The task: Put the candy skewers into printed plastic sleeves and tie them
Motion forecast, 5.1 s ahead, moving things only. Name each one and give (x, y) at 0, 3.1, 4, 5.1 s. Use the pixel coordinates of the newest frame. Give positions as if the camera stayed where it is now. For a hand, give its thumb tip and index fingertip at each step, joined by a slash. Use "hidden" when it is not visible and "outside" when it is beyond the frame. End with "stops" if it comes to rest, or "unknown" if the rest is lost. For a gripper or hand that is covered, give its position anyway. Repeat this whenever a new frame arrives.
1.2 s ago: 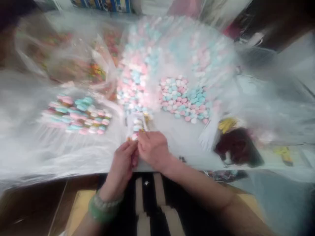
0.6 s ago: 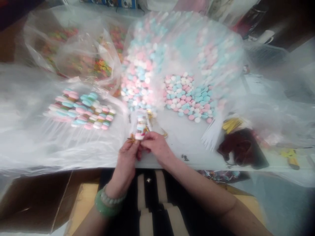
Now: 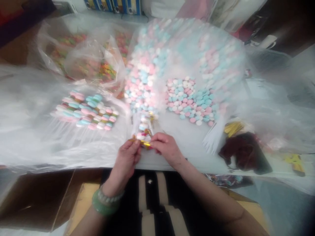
printed plastic sleeve: hidden (137, 139) (139, 135) (89, 151)
left hand: (141, 140)/(139, 145) (101, 164)/(102, 164) (135, 130)/(131, 133) (87, 151)/(89, 152)
right hand: (150, 143)/(151, 146) (143, 140)/(144, 137) (164, 128)/(158, 125) (94, 145)/(93, 148)

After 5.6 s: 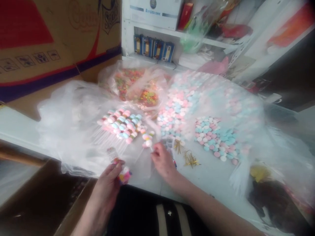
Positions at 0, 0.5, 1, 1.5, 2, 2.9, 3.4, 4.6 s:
printed plastic sleeve: (120, 167) (127, 161) (127, 146) (123, 154) (132, 167) (152, 163) (153, 159) (137, 152)
candy skewer with white bottom marshmallow: (148, 138) (158, 142) (167, 143) (148, 146) (155, 147) stops
pastel candy skewer with orange jellies: hidden (147, 140) (147, 140) (147, 140) (147, 140) (151, 144) (152, 143) (154, 164)
left hand: (124, 163)/(122, 163) (136, 162)/(129, 158) (133, 144)/(130, 142) (120, 155)/(121, 150) (144, 160)/(141, 164) (155, 155)/(155, 155) (152, 152)/(152, 153) (132, 145)/(136, 146)
right hand: (153, 153)/(151, 150) (169, 157)/(167, 154) (179, 157)/(176, 156) (157, 170)/(147, 163) (141, 158)/(142, 165) (159, 163)/(161, 169) (159, 160)/(165, 167) (178, 174)/(173, 179)

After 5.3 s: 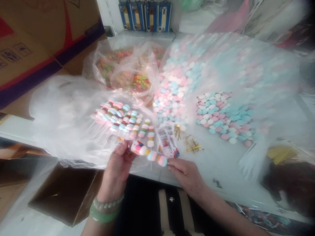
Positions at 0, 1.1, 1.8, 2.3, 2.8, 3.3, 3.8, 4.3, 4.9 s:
printed plastic sleeve: (132, 146) (139, 147) (143, 147) (142, 147) (151, 149) (148, 148) (139, 147) (136, 153) (169, 145)
pastel candy skewer with orange jellies: (152, 155) (152, 156) (155, 155) (154, 156) (152, 150) (148, 148) (139, 147) (135, 153) (167, 145)
left hand: (127, 141)/(127, 142) (140, 143)/(144, 144) (144, 142)/(147, 144) (144, 145)/(146, 146) (154, 148)/(157, 149) (156, 147)/(157, 150) (155, 148)/(159, 148) (157, 155)/(159, 146) (167, 159)/(164, 163)
right hand: (170, 166)/(167, 172) (168, 166)/(169, 174) (170, 169)/(165, 171) (169, 172)/(164, 172) (164, 165)/(164, 172) (166, 161)/(161, 155) (163, 158)/(157, 165) (152, 158)/(151, 164) (165, 151)/(167, 146)

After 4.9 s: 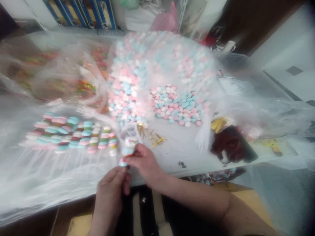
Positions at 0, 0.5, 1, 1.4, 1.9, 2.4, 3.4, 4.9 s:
printed plastic sleeve: (127, 151) (124, 151) (125, 147) (123, 147) (119, 150) (124, 147) (140, 225) hidden
pastel candy skewer with orange jellies: (127, 151) (124, 151) (125, 147) (123, 147) (119, 150) (124, 147) (140, 225) hidden
gold twist tie: hidden (159, 139) (158, 139) (156, 133) (159, 136) (127, 159) hidden hidden
printed plastic sleeve: hidden hidden hidden hidden hidden hidden (118, 160) (131, 154)
left hand: (128, 166)/(129, 171) (122, 164)/(121, 171) (127, 160)/(128, 166) (124, 160)/(127, 165) (121, 161)/(124, 165) (127, 159)/(127, 170) (121, 219)/(118, 227) unknown
right hand: (122, 160)/(124, 153) (166, 137)/(162, 139) (165, 138)/(161, 139) (166, 135)/(160, 132) (167, 140)/(164, 144) (132, 163)/(131, 169) (115, 222)/(128, 215) (129, 155)/(127, 155)

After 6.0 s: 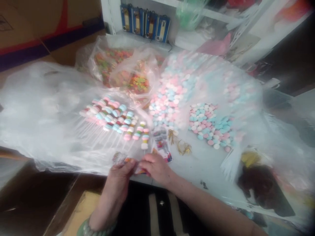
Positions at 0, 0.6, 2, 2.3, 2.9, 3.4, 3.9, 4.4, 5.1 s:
printed plastic sleeve: (128, 162) (114, 160) (116, 134) (122, 133) (132, 132) (140, 131) (139, 143) stops
pastel candy skewer with green jellies: (139, 130) (140, 131) (163, 127) (170, 128) (174, 125) (164, 133) (153, 138) (157, 141) (159, 141)
left hand: (137, 159)/(135, 162) (115, 156)/(116, 159) (132, 136)/(123, 135) (136, 116)/(136, 119) (144, 122)/(143, 122) (155, 118)/(150, 116) (151, 129)/(145, 128) (154, 130)/(152, 130) unknown
right hand: (139, 163)/(146, 172) (139, 150)/(136, 149) (177, 143)/(178, 144) (182, 144)/(183, 145) (187, 144)/(187, 144) (180, 151)/(180, 150) (172, 155)/(172, 156) (168, 153)/(167, 157) (166, 152)/(162, 154)

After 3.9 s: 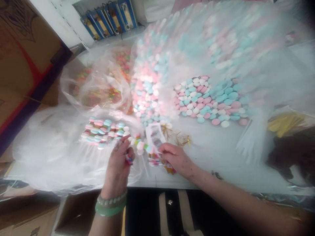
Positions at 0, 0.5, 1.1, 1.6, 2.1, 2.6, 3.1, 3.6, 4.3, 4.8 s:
printed plastic sleeve: (128, 155) (133, 151) (129, 153) (126, 155) (129, 155) (133, 155) (135, 151) (136, 156) (134, 152) (140, 154)
pastel candy skewer with green jellies: (140, 145) (148, 145) (151, 144) (145, 143) (115, 165) (135, 144) (141, 137) (133, 138) (132, 136) (127, 140)
left hand: (131, 139)/(129, 138) (137, 138)/(139, 136) unknown
right hand: (165, 156)/(164, 158) (161, 154)/(160, 160) (159, 154)/(155, 158) (156, 156)/(155, 156) (134, 173)/(131, 172) (144, 155)/(145, 153) (148, 152)/(150, 149) (148, 150)/(150, 149) (144, 148)/(146, 149) (145, 146)/(146, 148)

